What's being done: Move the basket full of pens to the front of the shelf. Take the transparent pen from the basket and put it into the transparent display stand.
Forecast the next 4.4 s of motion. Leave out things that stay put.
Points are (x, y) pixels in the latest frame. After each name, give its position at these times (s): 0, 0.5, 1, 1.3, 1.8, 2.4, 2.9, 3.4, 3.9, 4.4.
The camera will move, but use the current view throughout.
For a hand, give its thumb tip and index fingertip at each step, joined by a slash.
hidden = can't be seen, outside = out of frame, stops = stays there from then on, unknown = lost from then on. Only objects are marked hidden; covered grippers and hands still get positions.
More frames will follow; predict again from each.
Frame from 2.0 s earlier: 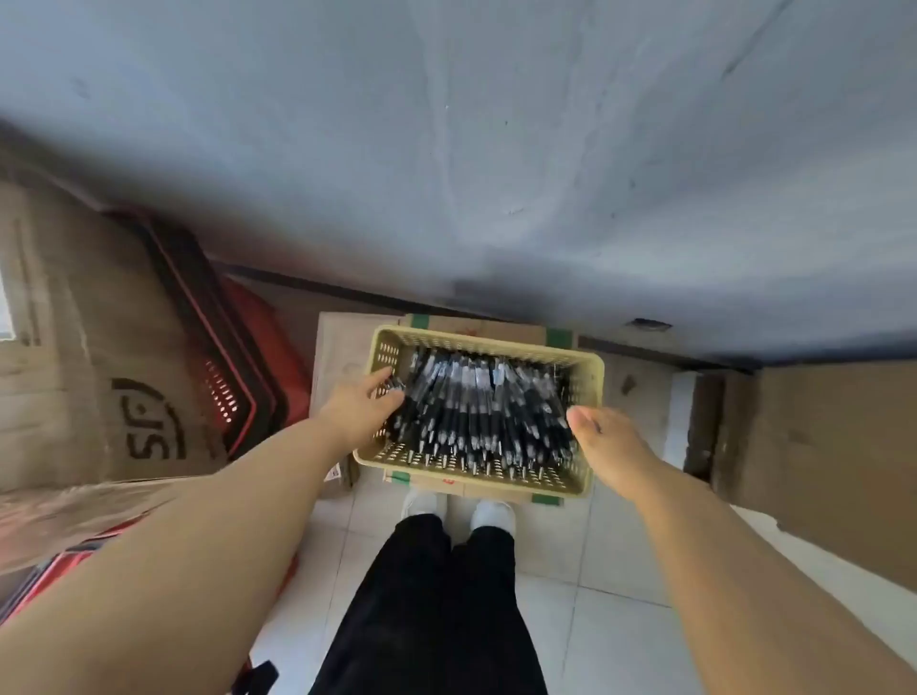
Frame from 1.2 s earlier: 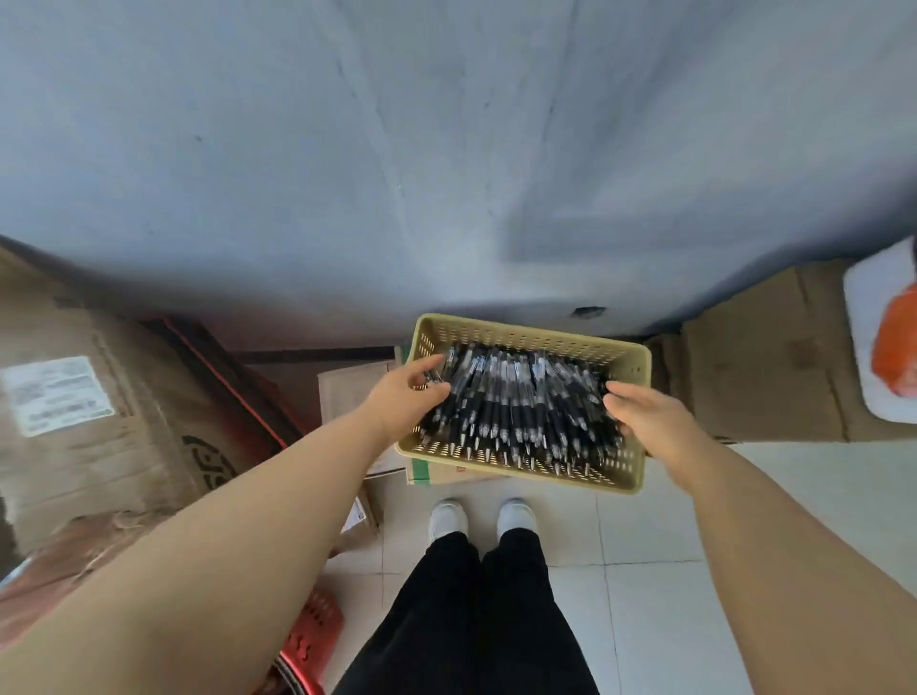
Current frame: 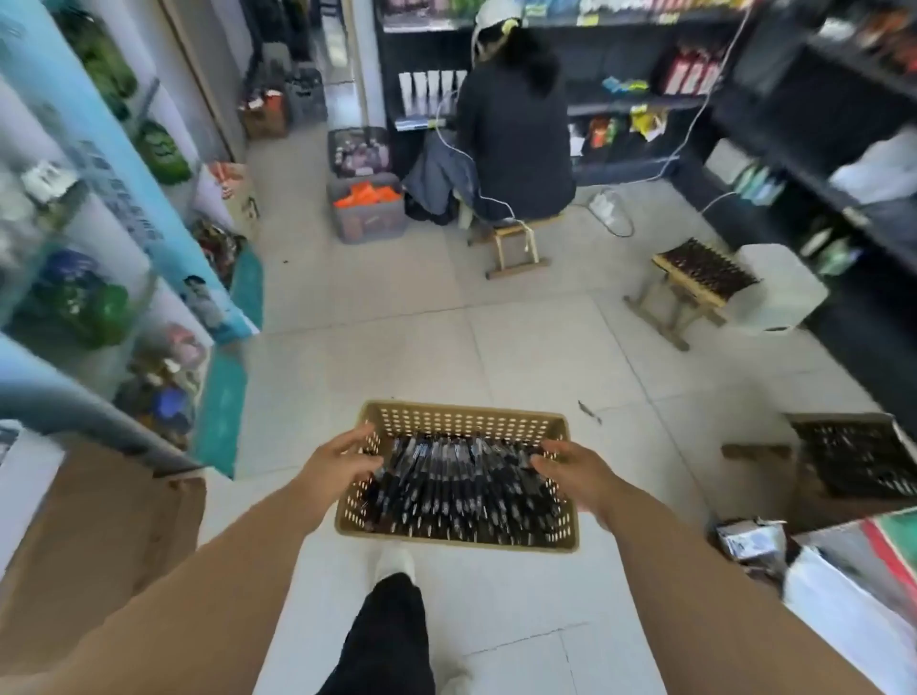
yellow basket of pens: (458, 476) (553, 352) (660, 278) (718, 232) (773, 174) (867, 163) outside outside (886, 167) (834, 223)
left hand: (380, 466)/(377, 426) (509, 322)/(515, 301) (628, 244)/(631, 234) (691, 200)/(691, 191) (747, 154)/(749, 151) (845, 138)/(850, 137) outside (912, 126)/outside (858, 140)/(866, 145) (800, 206)/(808, 201)
right hand: (528, 458)/(537, 444) (612, 368)/(619, 372) (716, 297)/(718, 306) (770, 248)/(771, 258) (822, 183)/(824, 188) (915, 182)/(915, 184) outside outside (916, 188)/(912, 191) (865, 235)/(861, 238)

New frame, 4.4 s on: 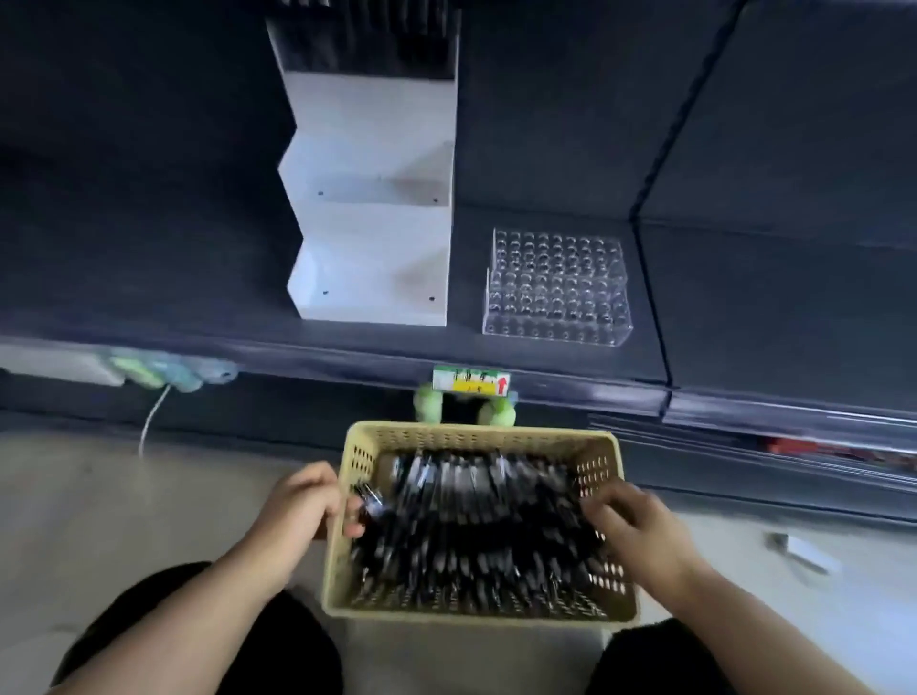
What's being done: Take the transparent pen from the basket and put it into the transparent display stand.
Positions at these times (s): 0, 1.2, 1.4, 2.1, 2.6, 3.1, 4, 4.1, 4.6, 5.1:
yellow basket of pens: (480, 524) (514, 513) (519, 518) (487, 524) (495, 479) (489, 551) (477, 504) stops
left hand: (330, 514)/(332, 507) (436, 473)/(447, 467) (433, 484)/(452, 480) (387, 510)/(406, 500) (397, 483)/(410, 472) (400, 513)/(410, 505) (391, 500)/(391, 498) (403, 496)/(396, 475) (510, 517)/(481, 504) (510, 509)/(506, 508)
right hand: (582, 501)/(587, 521) (616, 551)/(627, 564) (626, 545)/(631, 549) (596, 542)/(602, 539) (583, 458)/(596, 471) (564, 546)/(577, 555) (548, 512)/(560, 509) (548, 502)/(564, 485) (537, 515)/(533, 509) (560, 533)/(578, 537)

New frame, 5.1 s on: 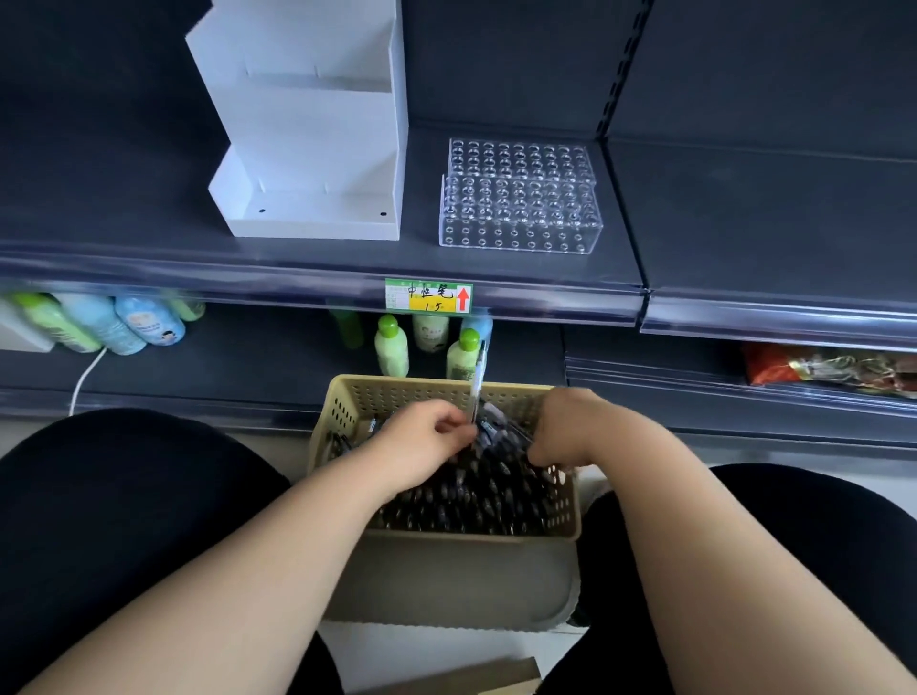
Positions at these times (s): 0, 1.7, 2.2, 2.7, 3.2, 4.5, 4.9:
transparent black gel pen: (477, 387) hidden (479, 97) (622, 114) (614, 144) (607, 159) (607, 155)

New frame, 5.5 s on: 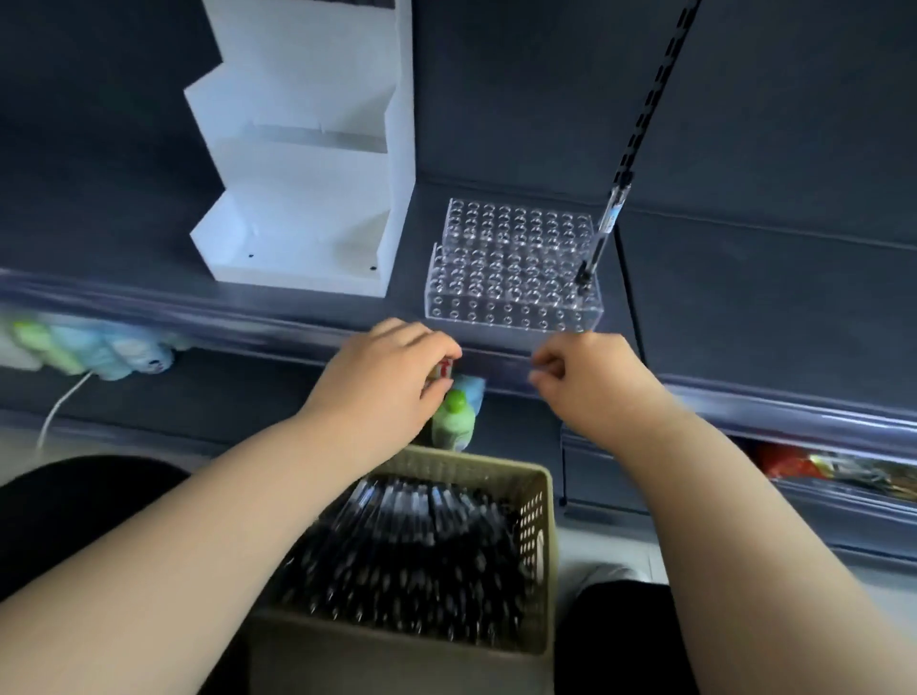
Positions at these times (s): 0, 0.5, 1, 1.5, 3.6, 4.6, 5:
transparent black gel pen: hidden hidden hidden (461, 489) (605, 255) (610, 262) (610, 262)
transparent black gel pen: hidden hidden hidden hidden (480, 205) (606, 241) (606, 240)
left hand: (449, 375)/(457, 347) (391, 527)/(392, 515) (437, 532)/(396, 501) (396, 556)/(391, 531) (503, 250)/(497, 228) (604, 291)/(610, 278) (600, 293)/(607, 279)
right hand: (533, 369)/(531, 363) (467, 542)/(466, 537) (452, 525)/(472, 520) (476, 525)/(488, 535) (596, 249)/(604, 267) (658, 259)/(668, 265) (648, 273)/(653, 278)

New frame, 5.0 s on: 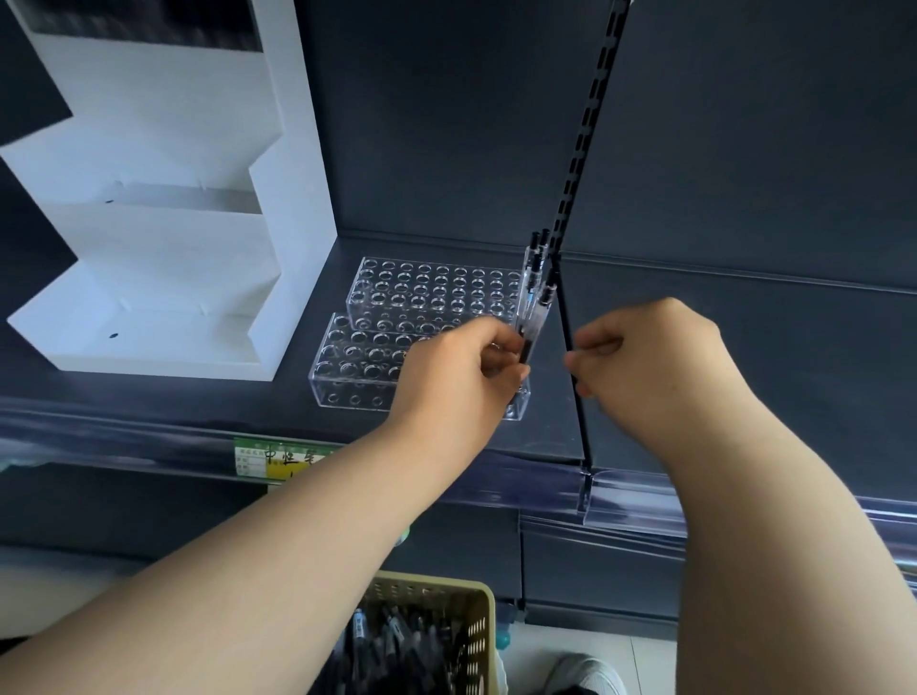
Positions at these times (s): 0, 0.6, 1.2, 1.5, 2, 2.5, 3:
transparent black gel pen: hidden hidden hidden hidden hidden (320, 643) (364, 537)
left hand: (525, 368)/(530, 353) (401, 422)/(408, 355) (226, 669)/(259, 616) (240, 685)/(261, 669) (316, 660)/(306, 617) (296, 671)/(293, 665) (257, 592)/(260, 538)
right hand: (576, 346)/(586, 350) (491, 392)/(505, 388) (369, 686)/(375, 671) outside/(341, 678) (341, 682)/(356, 666) outside (325, 554)/(343, 542)

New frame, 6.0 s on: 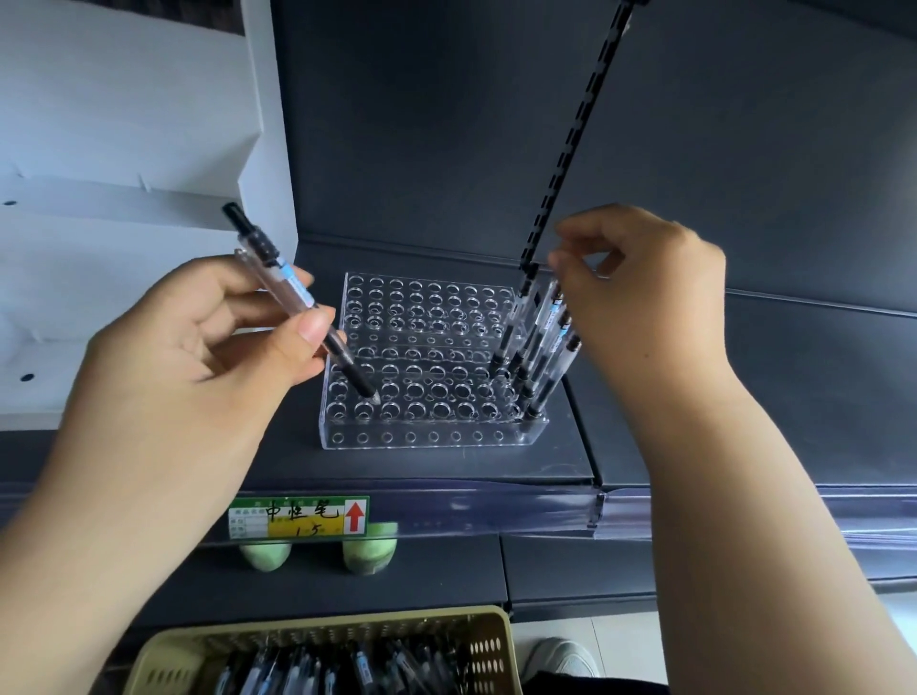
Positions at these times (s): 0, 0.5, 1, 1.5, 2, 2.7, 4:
transparent black gel pen: hidden (548, 290) (540, 320) (526, 327) stops
right hand: (565, 245)/(556, 219) (645, 249)/(632, 209) (679, 248)/(661, 208) (663, 260)/(646, 221) (626, 268)/(610, 225) (424, 656)/(399, 616) outside/(391, 690)

